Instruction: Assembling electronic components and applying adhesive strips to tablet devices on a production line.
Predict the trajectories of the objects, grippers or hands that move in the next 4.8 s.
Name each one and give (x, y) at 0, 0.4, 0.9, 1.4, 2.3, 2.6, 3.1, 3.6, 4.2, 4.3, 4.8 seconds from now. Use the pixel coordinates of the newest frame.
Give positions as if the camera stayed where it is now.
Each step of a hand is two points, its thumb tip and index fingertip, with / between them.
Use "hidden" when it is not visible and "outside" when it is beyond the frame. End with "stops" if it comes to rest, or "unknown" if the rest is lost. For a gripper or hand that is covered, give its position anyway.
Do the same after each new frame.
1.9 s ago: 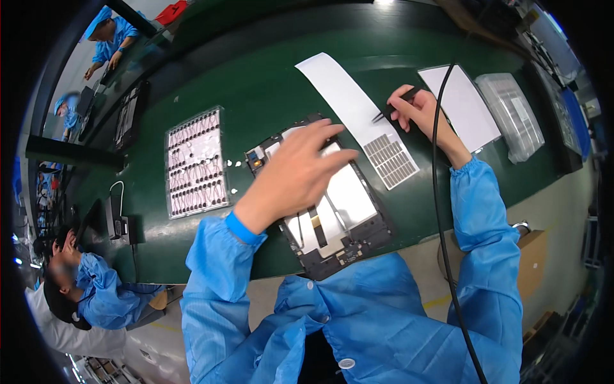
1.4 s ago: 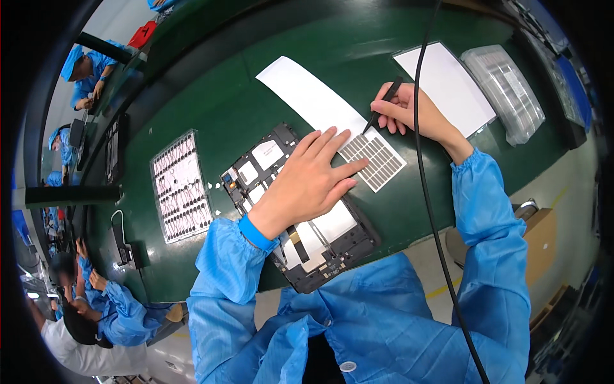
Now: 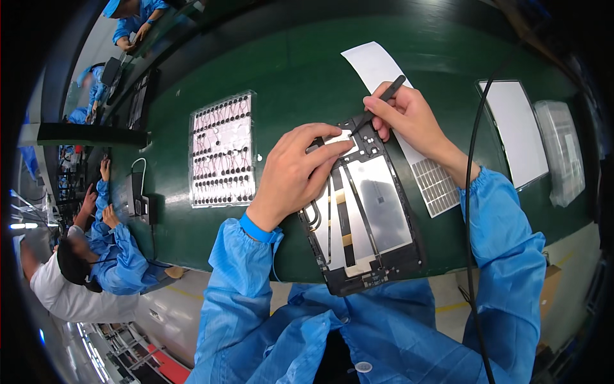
black tweezers: (380, 102) (383, 90) (393, 88) (405, 84) (220, 118) (220, 114) (235, 94) (218, 104) (225, 111) stops
left hand: (332, 156)/(345, 145) (338, 160)/(350, 145) (214, 131)/(205, 127) (226, 130)/(219, 129) (201, 123)/(203, 124) (199, 126)/(201, 123) (216, 125)/(220, 122) (213, 128)/(217, 127) stops
right hand: (366, 100)/(370, 110) (373, 91)/(369, 90) (390, 81)/(383, 84) (388, 82)/(384, 80) (220, 134)/(213, 124) (220, 133)/(215, 122) (215, 110)/(226, 96) (214, 115)/(210, 112) (223, 121)/(219, 117) stops

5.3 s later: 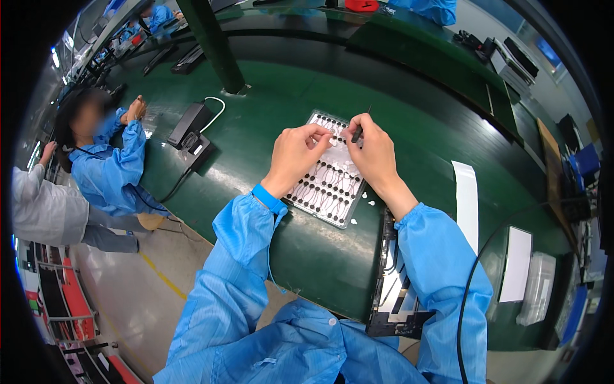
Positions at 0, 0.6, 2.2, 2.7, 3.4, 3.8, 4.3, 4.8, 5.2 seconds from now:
black tweezers: (359, 131) (416, 151) (456, 222) (452, 220) (462, 267) (460, 171) (440, 91) (483, 215) (490, 230)
opened black tablet: (397, 278) (397, 278) (397, 278) (397, 278) (417, 273) (455, 154) (398, 91) (385, 85) (385, 85)
small round wired component: (334, 135) (385, 155) (437, 233) (429, 234) hidden hidden hidden hidden hidden
left hand: (328, 137)/(327, 135) (376, 156)/(378, 151) (433, 238)/(434, 236) (426, 234)/(425, 231) (421, 245)/(422, 244) (422, 230)/(430, 220) (433, 250)/(439, 249) (420, 257)/(431, 252) (425, 288)/(447, 276)
right hand: (349, 135)/(353, 128) (390, 154)/(395, 144) (437, 234)/(446, 223) (432, 233)/(444, 220) (436, 278)/(452, 273) (487, 159)/(495, 162) (430, 89)/(437, 85) (477, 212)/(474, 203) (483, 220)/(484, 208)

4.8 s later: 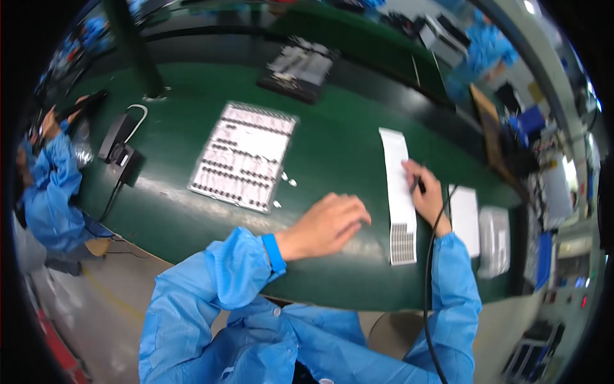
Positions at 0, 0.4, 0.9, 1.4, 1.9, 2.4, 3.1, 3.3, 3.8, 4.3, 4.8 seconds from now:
black tweezers: (419, 180) (428, 193) (425, 216) (423, 216) (442, 207) (371, 163) (287, 131) (276, 132) (281, 140) (283, 131) (279, 136)
small round wired component: hidden hidden hidden hidden hidden hidden (259, 128) (256, 128) (270, 135) (264, 132) (261, 136)
small gray adhesive strip: hidden hidden (396, 223) (397, 223) (378, 183) (347, 128) (281, 99) (270, 101) (279, 101) (282, 92) (271, 99)
left hand: (357, 230)/(368, 224) (370, 260)/(392, 245) (364, 257)/(388, 236) (366, 256)/(388, 236) (373, 236)/(393, 222) (244, 137)/(237, 133) (253, 128)/(251, 125) (252, 130)/(250, 126) (265, 139)/(262, 134) (257, 134)/(256, 135) (256, 132)/(255, 142)
right hand: (412, 179)/(407, 170) (419, 185)/(418, 173) (420, 214)/(413, 210) (415, 214)/(411, 213) (439, 204)/(432, 195) (357, 168)/(348, 159) (267, 134)/(268, 125) (261, 136)/(260, 129) (266, 139)/(268, 136) (265, 139)/(267, 132) (263, 145)/(261, 138)

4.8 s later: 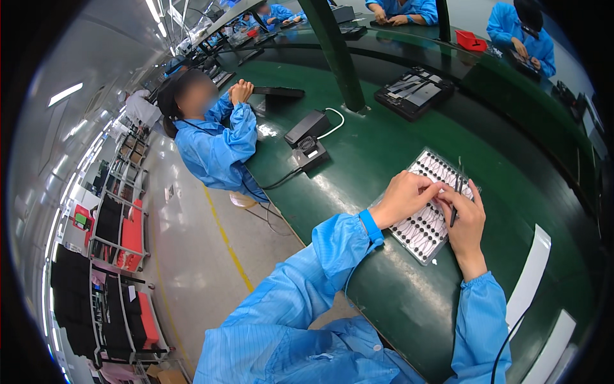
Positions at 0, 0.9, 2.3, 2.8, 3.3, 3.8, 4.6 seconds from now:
black tweezers: (457, 198) (462, 194) (428, 196) (462, 193) stops
small round wired component: (441, 190) (430, 175) (424, 166) (444, 183) (443, 192) (439, 190) (433, 180)
left hand: (439, 185)/(434, 193) (426, 168)/(424, 176) (420, 162)/(417, 164) (434, 181)/(438, 179) (439, 190)/(439, 187) (436, 186)/(437, 188) (429, 175)/(430, 177)
right hand: (441, 200)/(442, 193) (445, 190)/(448, 185) (418, 211)/(421, 204) (447, 186)/(446, 183) (449, 186)/(447, 184) (438, 196)/(441, 189) (443, 192)/(446, 189)

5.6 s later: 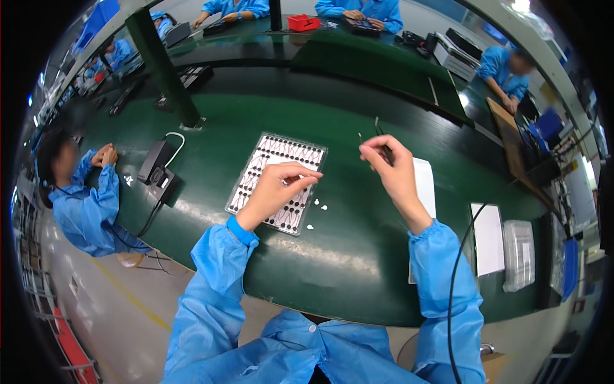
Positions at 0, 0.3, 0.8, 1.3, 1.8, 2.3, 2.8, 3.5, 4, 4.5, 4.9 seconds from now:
black tweezers: (383, 142) (441, 197) (434, 214) (443, 219) (438, 213) (384, 199) (379, 180) (368, 185) (369, 187) (370, 192) (376, 185)
small round wired component: (321, 176) (358, 186) (340, 182) stops
small round wired component: (361, 146) (425, 202) (422, 210) (425, 211) (420, 217) (364, 207) (347, 200) stops
small round wired component: hidden hidden hidden hidden hidden (282, 154) (294, 155) (345, 180) (354, 195) stops
small gray adhesive strip: (376, 121) (440, 172) (438, 181) (439, 181) (441, 182) (378, 160) (374, 147) (361, 150) (356, 154) (358, 156) (365, 150)
left hand: (313, 178)/(318, 174) (348, 187)/(348, 185) (325, 184)/(331, 180) (291, 157)/(291, 152) (286, 154)/(284, 149) (276, 155)/(277, 151) (294, 154)/(287, 151) (337, 178)/(336, 177) (349, 193)/(347, 189) (342, 191)/(340, 189) (292, 157)/(289, 155)
right hand: (363, 149)/(365, 148) (422, 198)/(424, 197) (421, 212)/(421, 209) (428, 214)/(429, 213) (421, 220)/(423, 218) (370, 207)/(372, 201) (364, 184)/(364, 180) (353, 188)/(353, 181) (357, 186)/(356, 193) (359, 185)/(356, 191) (364, 180)/(361, 186)

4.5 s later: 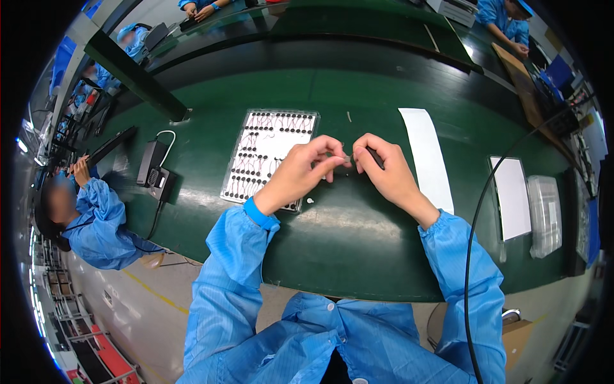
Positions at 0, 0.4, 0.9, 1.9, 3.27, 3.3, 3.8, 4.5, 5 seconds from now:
black tweezers: (370, 154) (375, 145) (367, 153) hidden hidden hidden (480, 186) (466, 176) (449, 169)
opened black tablet: hidden hidden outside (337, 15) (381, 42) (389, 55) (398, 266) (423, 214) (423, 214)
small round wired component: (348, 161) (348, 160) (347, 159) (371, 215) hidden hidden (376, 243) (381, 199) (425, 170)
small gray adhesive strip: (349, 116) (357, 108) (344, 115) hidden hidden hidden (492, 158) (473, 144) (453, 142)
left hand: (338, 158)/(336, 156) (280, 131)/(277, 129) (342, 169)/(342, 152) (356, 223)/(366, 214) (275, 139)/(284, 144) (268, 137)/(279, 142) (362, 237)/(370, 235) (377, 201)/(378, 192) (418, 171)/(423, 166)
right hand: (355, 148)/(355, 156) (362, 142)/(359, 149) (351, 153)/(351, 158) (336, 37)/(337, 23) (438, 55)/(430, 39) (445, 66)/(441, 52) (441, 210)/(445, 197) (456, 179)/(458, 178) (436, 187)/(434, 174)

